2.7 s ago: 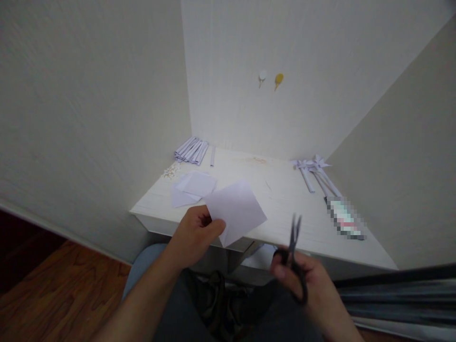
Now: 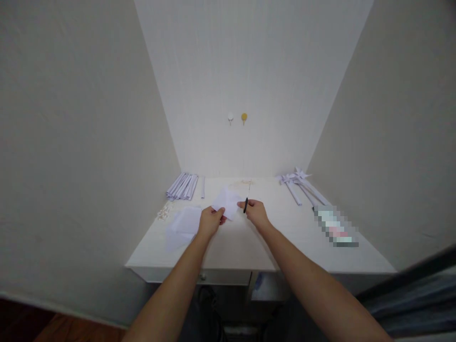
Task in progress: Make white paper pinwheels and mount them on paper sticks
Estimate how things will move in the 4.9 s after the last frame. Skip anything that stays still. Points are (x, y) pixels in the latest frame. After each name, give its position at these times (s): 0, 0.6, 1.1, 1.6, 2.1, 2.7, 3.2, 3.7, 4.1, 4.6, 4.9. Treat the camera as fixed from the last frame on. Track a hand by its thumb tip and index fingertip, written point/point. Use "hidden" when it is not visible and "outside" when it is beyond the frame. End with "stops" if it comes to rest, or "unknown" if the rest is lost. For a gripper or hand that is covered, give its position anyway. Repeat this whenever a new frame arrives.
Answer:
creased white paper square: (227, 202) (213, 130) (213, 132) (213, 130) (220, 134) (217, 128) stops
black-handled scissors: (246, 204) (235, 158) (238, 166) (236, 160) stops
right hand: (237, 200)/(238, 199) (225, 165)/(229, 167) (228, 174)/(233, 174) (224, 167)/(237, 171) (225, 166)/(235, 174) (225, 173)/(234, 174) (223, 170)/(235, 174) (222, 168)/(236, 173) (224, 168)/(239, 173) stops

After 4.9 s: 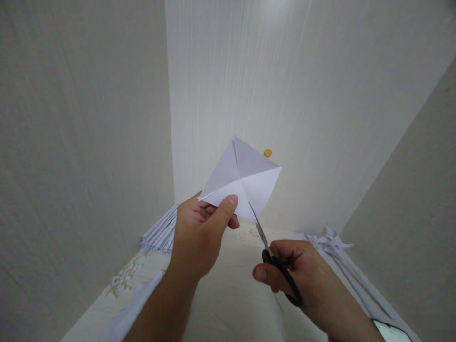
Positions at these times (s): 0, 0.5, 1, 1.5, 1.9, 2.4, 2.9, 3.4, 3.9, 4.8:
creased white paper square: (240, 179) (240, 178) (244, 182) (250, 186) (252, 187) (252, 188) (252, 188) (252, 188) (236, 182) (253, 231)
black-handled scissors: (269, 252) (268, 251) (268, 250) (267, 247) (267, 247) (268, 247) (268, 246) (269, 246) (263, 262) (307, 229)
left hand: (235, 198)/(233, 214) (236, 198)/(234, 221) (238, 201)/(236, 222) (240, 205)/(237, 224) (242, 206)/(238, 226) (243, 207)/(239, 227) (242, 205)/(237, 227) (243, 204)/(238, 225) (230, 196)/(226, 212) (242, 230)/(244, 233)
right hand: (243, 270)/(276, 284) (243, 268)/(276, 279) (243, 270)/(274, 279) (240, 267)/(272, 274) (241, 266)/(272, 273) (242, 265)/(273, 275) (241, 261)/(271, 274) (241, 261)/(271, 273) (244, 298)/(268, 293) (271, 237)/(285, 247)

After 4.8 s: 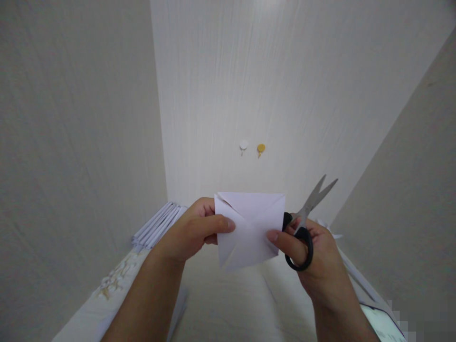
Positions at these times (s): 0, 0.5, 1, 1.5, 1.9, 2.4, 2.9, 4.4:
creased white paper square: (248, 226) (263, 201) (265, 196) (243, 174) (234, 168) (234, 168) stops
black-handled scissors: (302, 222) (319, 215) (315, 215) (279, 228) (256, 247) (256, 246) stops
left hand: (238, 226)/(239, 229) (260, 221)/(256, 229) (255, 214)/(255, 223) (234, 194)/(231, 195) (228, 188)/(225, 191) (229, 190)/(226, 193) (231, 194)/(230, 195) (228, 196)/(229, 217)
right hand: (266, 232)/(280, 241) (277, 212)/(283, 221) (274, 214)/(277, 221) (254, 235)/(256, 240) (231, 269)/(246, 269) (229, 270)/(248, 270) (231, 262)/(253, 268) (232, 259)/(259, 268)

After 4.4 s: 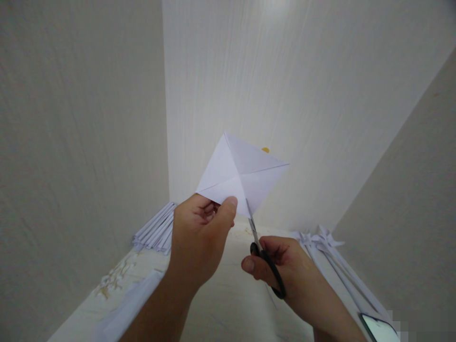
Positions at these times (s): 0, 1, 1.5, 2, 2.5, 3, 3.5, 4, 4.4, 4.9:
creased white paper square: (239, 176) (249, 185) (251, 186) (252, 185) (252, 184) (253, 185) (227, 200) hidden hidden outside
black-handled scissors: (259, 248) (263, 246) (264, 244) (265, 243) (267, 244) (265, 243) (251, 280) outside outside outside
left hand: (232, 200)/(233, 220) (243, 208)/(238, 228) (242, 208)/(240, 227) (244, 209)/(240, 231) (244, 209)/(239, 232) (243, 208)/(238, 229) (227, 220)/(220, 236) unknown
right hand: (234, 262)/(260, 272) (234, 265)/(261, 265) (235, 259)/(264, 266) (238, 254)/(263, 265) (237, 255)/(266, 264) (236, 258)/(263, 265) (244, 316)/(265, 321) outside unknown

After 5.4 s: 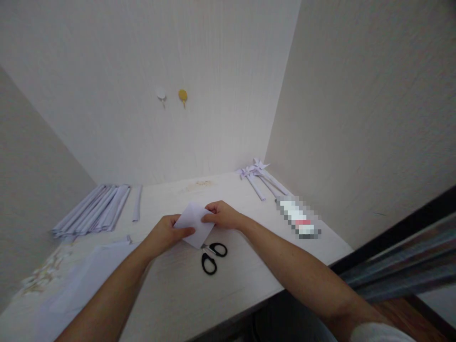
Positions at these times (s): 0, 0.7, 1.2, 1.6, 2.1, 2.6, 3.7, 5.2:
creased white paper square: (195, 224) (188, 223) (176, 216) (176, 216) (179, 215) stops
left hand: (198, 231)/(194, 226) (192, 224)/(192, 220) (180, 214)/(182, 211) (180, 213)/(181, 210) (183, 213)/(183, 212) stops
right hand: (197, 218)/(198, 218) (197, 214)/(198, 200) (196, 226)/(192, 230) (195, 222)/(195, 221) (195, 221)/(198, 219) (196, 219)/(199, 217) (195, 217)/(202, 214) (196, 218)/(202, 216)

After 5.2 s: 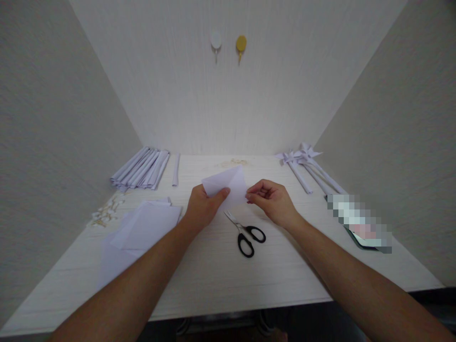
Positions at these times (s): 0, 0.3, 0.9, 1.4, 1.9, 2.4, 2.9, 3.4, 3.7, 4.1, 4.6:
right hand: (243, 196)/(249, 194) (244, 196)/(253, 188) (244, 196)/(252, 187) (247, 190)/(257, 181) (249, 189)/(254, 187) (246, 199)/(240, 195) (242, 204)/(238, 202) (242, 198)/(243, 198) (242, 198)/(244, 199) (244, 198)/(245, 199) (244, 196)/(245, 194)

